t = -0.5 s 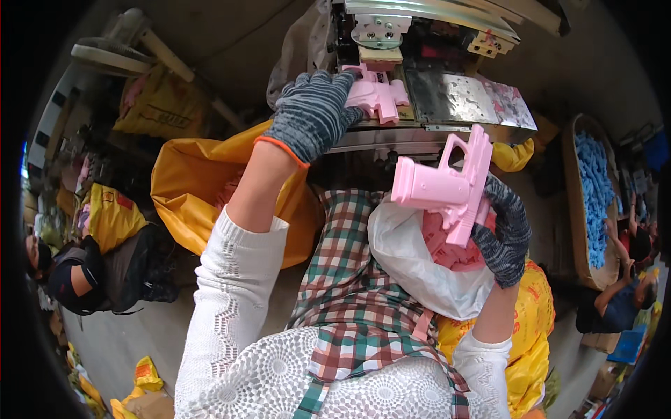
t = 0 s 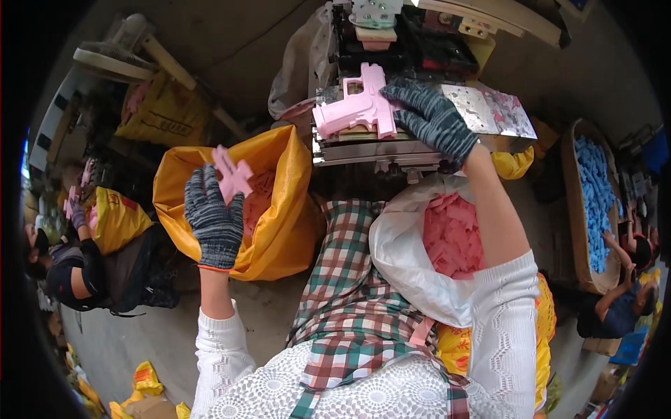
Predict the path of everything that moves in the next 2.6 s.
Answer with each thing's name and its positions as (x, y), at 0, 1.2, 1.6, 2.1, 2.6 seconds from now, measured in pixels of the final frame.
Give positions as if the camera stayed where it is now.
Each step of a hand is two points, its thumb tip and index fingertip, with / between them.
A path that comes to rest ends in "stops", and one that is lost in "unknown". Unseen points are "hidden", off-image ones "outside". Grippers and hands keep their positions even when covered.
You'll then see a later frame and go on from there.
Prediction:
pink plastic toy gun: (363, 105) (330, 95) stops
white woven sack of pink parts: (430, 247) (471, 277) (467, 273) (474, 266) (464, 279)
left hand: (239, 195)/(214, 167) (430, 238)/(424, 205) (435, 262)/(444, 253) (471, 281)/(484, 236) (444, 261)/(452, 253)
right hand: (397, 116)/(388, 89) (549, 277)/(560, 232) (509, 264)/(522, 232) (482, 282)/(472, 270) (478, 275)/(490, 253)

